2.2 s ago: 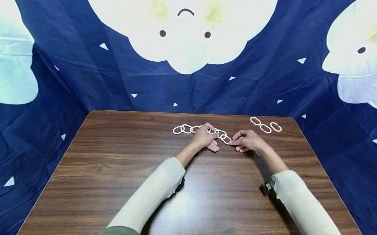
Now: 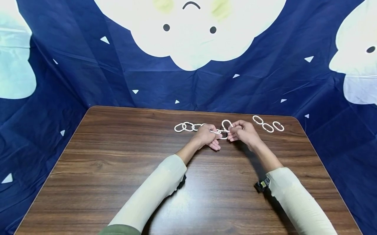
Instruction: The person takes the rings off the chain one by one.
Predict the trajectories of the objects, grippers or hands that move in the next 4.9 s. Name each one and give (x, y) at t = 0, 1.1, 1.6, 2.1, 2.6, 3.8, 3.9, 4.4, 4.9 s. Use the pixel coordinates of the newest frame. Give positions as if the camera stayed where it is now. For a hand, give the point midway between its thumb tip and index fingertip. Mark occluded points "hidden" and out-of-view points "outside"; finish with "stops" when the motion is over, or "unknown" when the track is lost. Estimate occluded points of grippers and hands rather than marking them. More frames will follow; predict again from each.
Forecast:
white oval ring: (227, 126) (241, 131) (251, 131) (252, 126) stops
left hand: (216, 136) (216, 135) (216, 134) (215, 136) (215, 136) (204, 133) (203, 134) stops
right hand: (225, 129) (238, 133) (247, 134) (249, 129) (248, 129) (249, 129) (249, 130) (239, 131) (221, 128)

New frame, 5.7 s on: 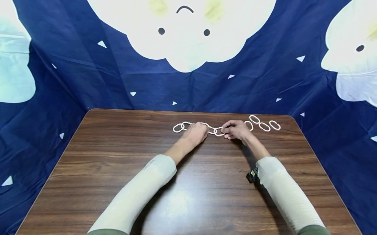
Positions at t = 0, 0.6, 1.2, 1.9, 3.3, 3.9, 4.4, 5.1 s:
white oval ring: (220, 131) (220, 129) (216, 131) (214, 131) (234, 138) (255, 136) stops
left hand: (199, 135) (202, 130) (202, 124) (201, 123) (203, 125) (202, 125) (203, 126) (200, 122)
right hand: (217, 130) (218, 129) (212, 130) (210, 130) (232, 137) (255, 136) (258, 137) (259, 136)

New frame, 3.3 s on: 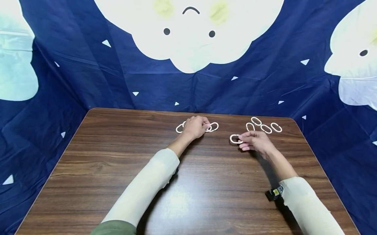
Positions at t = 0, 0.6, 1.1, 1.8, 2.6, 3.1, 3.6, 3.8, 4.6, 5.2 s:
white oval ring: (236, 139) (257, 138) (260, 136) (259, 136) hidden hidden (260, 137) stops
right hand: (234, 138) (257, 138) (260, 139) (261, 138) (248, 128) (229, 127) (213, 124) (210, 122) (214, 124) (214, 125)

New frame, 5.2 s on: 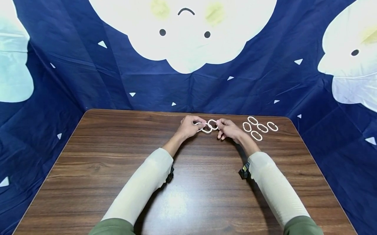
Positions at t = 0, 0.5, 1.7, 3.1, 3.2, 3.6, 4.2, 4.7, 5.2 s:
white plastic chain: (199, 127) (203, 132) (205, 132) (203, 134) (203, 134) (202, 134) (199, 135) stops
white oval ring: (213, 125) (213, 125) (221, 118) (234, 120) stops
white oval ring: (206, 129) (211, 132) (211, 132) (210, 135) (210, 135) (209, 135) (209, 135) (210, 135) (208, 137)
white oval ring: (200, 124) (204, 129) stops
right hand: (211, 124) (211, 125) (219, 121) (232, 124) (231, 126) (222, 132) (210, 139) (211, 137) (208, 139)

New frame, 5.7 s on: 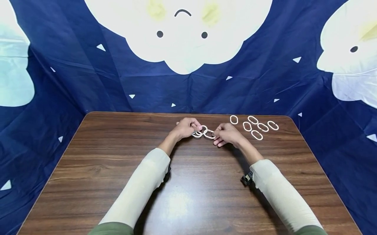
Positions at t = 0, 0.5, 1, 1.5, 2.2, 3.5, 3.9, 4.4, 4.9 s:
white oval ring: (210, 134) (206, 137) (206, 137) (206, 138) (209, 142) (238, 132) stops
left hand: (196, 128) (198, 129) (198, 129) (198, 129) (200, 131) (194, 134) (189, 133) stops
right hand: (209, 135) (205, 137) (205, 137) (204, 138) (207, 140) (237, 135) (238, 134) (237, 131) (218, 131)

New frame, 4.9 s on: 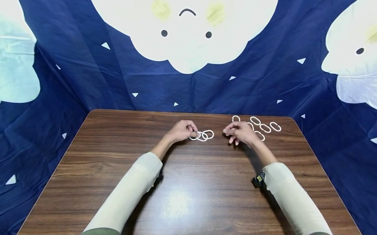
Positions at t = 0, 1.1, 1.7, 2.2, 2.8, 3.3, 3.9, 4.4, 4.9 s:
white oval ring: (208, 134) (209, 134) (208, 131) (204, 130) (204, 131) (205, 128) (210, 127) (215, 127) (223, 128)
right hand: (220, 131) (208, 135) (206, 132) (202, 132) (201, 131) (202, 130) (209, 129) (214, 129) (222, 130)

